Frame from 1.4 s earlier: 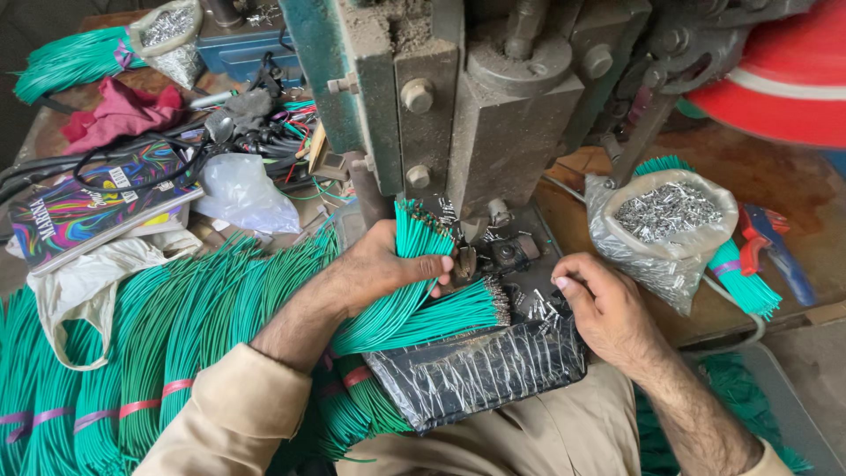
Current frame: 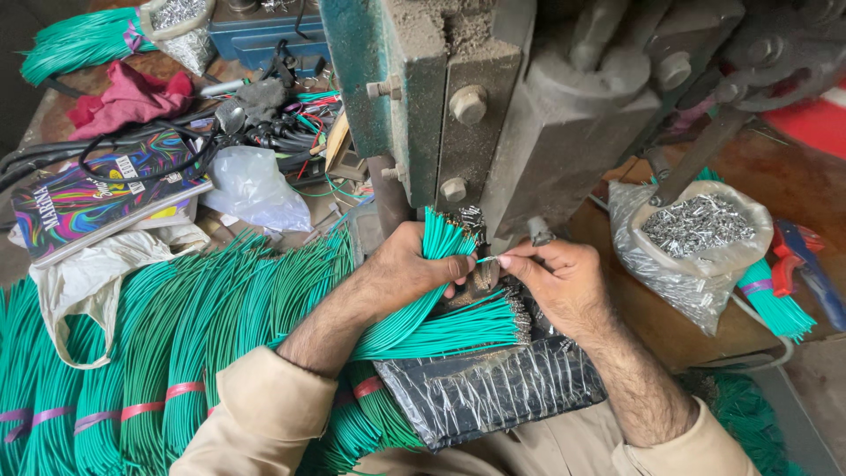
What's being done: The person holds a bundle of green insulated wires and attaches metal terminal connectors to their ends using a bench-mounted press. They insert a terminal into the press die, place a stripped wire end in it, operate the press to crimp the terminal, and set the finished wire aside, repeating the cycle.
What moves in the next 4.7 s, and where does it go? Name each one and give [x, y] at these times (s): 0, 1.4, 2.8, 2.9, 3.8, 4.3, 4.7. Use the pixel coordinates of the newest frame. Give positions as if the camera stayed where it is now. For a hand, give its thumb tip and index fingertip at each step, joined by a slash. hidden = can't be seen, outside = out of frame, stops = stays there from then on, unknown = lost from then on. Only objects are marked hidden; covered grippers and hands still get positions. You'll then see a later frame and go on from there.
single green wire: hidden hidden hidden hidden [480, 256] [478, 258] [480, 287]
right hand: [506, 263]/[503, 258] [511, 254]/[506, 249] [575, 293]/[569, 286] [583, 296]/[576, 287] [511, 258]/[507, 250] [507, 258]/[504, 254] [546, 290]/[541, 279]

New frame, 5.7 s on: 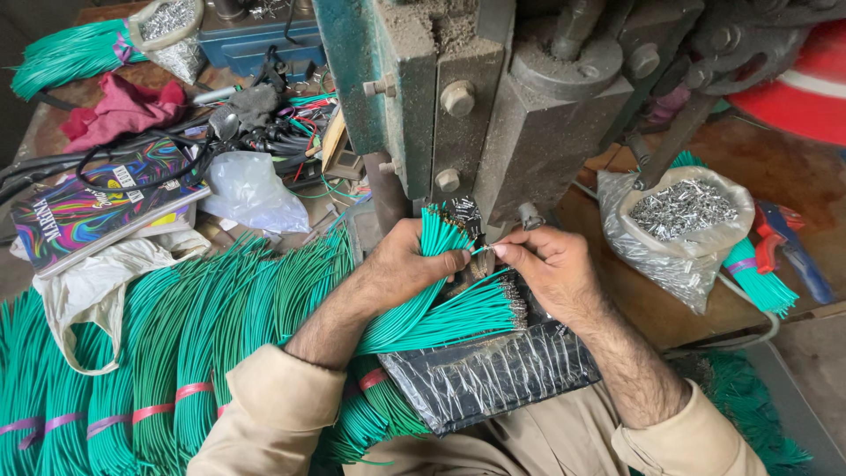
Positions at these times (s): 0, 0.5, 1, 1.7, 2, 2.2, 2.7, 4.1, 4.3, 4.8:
single green wire: hidden hidden hidden [476, 250] [476, 251] [477, 251] [473, 271] hidden hidden hidden
right hand: [501, 250]/[497, 247] [506, 261]/[499, 251] [562, 276]/[557, 274] [506, 250]/[498, 240] [500, 252]/[496, 246] [500, 253]/[496, 246] [530, 267]/[520, 258] [495, 250]/[493, 246] [502, 264]/[495, 251] [547, 292]/[548, 283]

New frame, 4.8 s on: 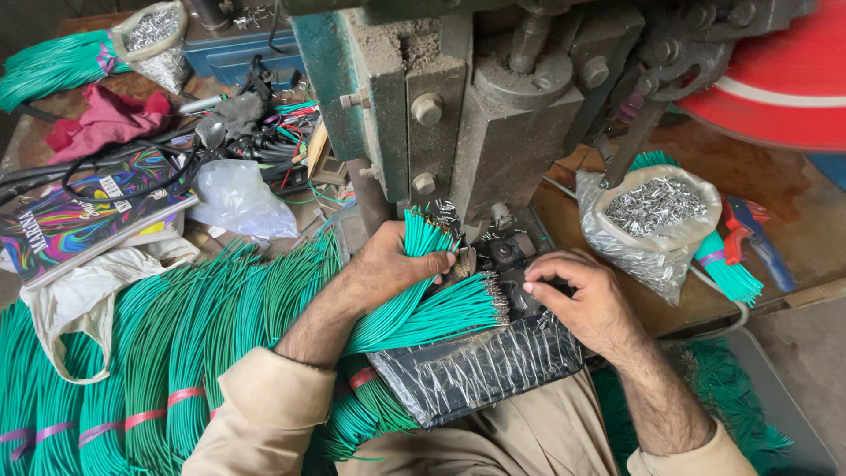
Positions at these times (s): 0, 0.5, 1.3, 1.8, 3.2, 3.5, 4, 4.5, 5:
single green wire: hidden [462, 250] [454, 266] hidden hidden hidden hidden hidden hidden
right hand: [532, 289]/[532, 281] [491, 247]/[484, 241] [498, 264]/[489, 256] [536, 278]/[535, 275] [529, 283]/[524, 274] [515, 253]/[509, 245] [481, 251]/[476, 246] [482, 252]/[477, 246] [525, 304]/[526, 294]

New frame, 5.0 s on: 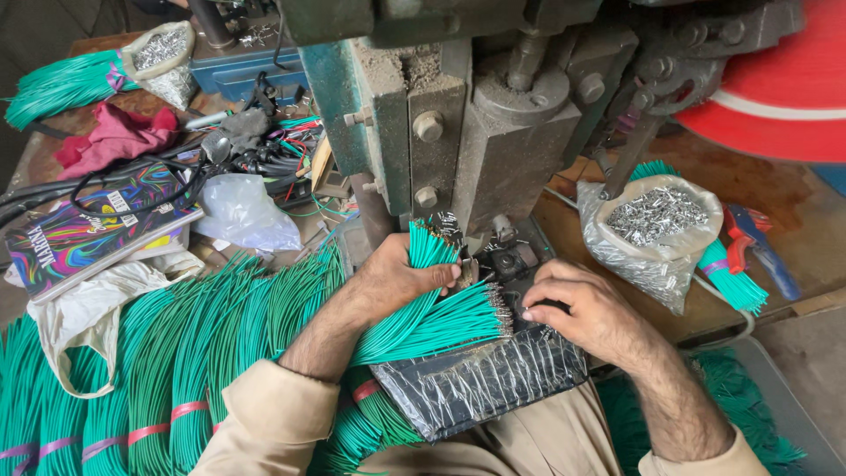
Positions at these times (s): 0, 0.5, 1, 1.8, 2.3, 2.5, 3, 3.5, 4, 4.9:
right hand: [528, 314]/[529, 304] [490, 258]/[483, 252] [485, 261]/[481, 257] [546, 294]/[547, 288] [546, 298]/[540, 283] [562, 313]/[559, 299] [531, 299]/[529, 287] [497, 258]/[490, 250] [485, 261]/[481, 256] [520, 261]/[512, 253]

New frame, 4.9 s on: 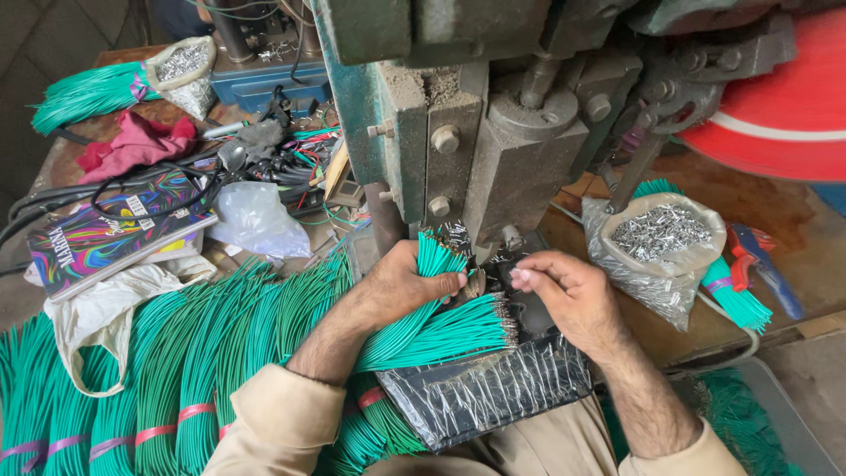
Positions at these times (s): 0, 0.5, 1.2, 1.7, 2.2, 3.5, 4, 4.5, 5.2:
right hand: [525, 274]/[517, 266] [491, 273]/[489, 268] [530, 298]/[521, 288] [557, 318]/[553, 312] [496, 269]/[488, 262] [555, 356]/[562, 348] [617, 276]/[616, 266] [647, 239]/[644, 230] [670, 224]/[659, 214]

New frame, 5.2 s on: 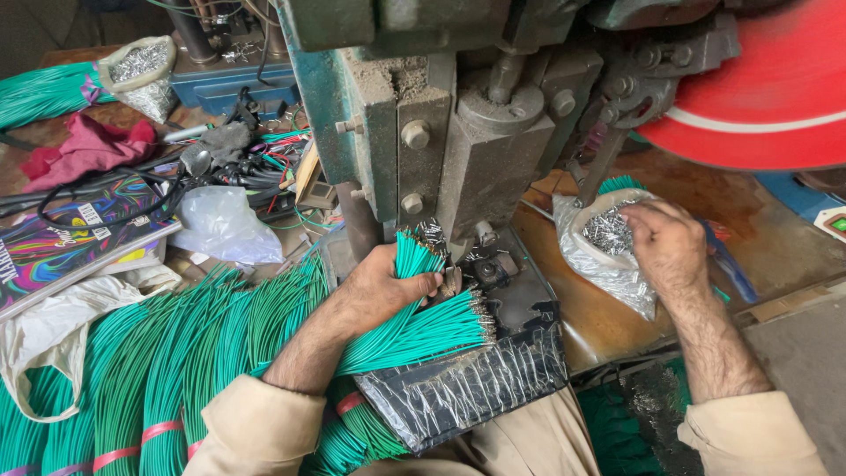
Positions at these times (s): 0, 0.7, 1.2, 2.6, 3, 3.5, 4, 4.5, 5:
single green wire: hidden hidden hidden [447, 273] [446, 294] hidden hidden hidden hidden
pinch of metal terminals: [627, 218] [551, 278] [512, 312] stops
right hand: [635, 218]/[624, 209] [559, 273]/[551, 267] [543, 302]/[534, 295] [470, 270]/[466, 265] [500, 279]/[491, 270] [517, 273]/[511, 270] [469, 270]/[465, 265] [471, 280]/[465, 269] [522, 284]/[519, 277]

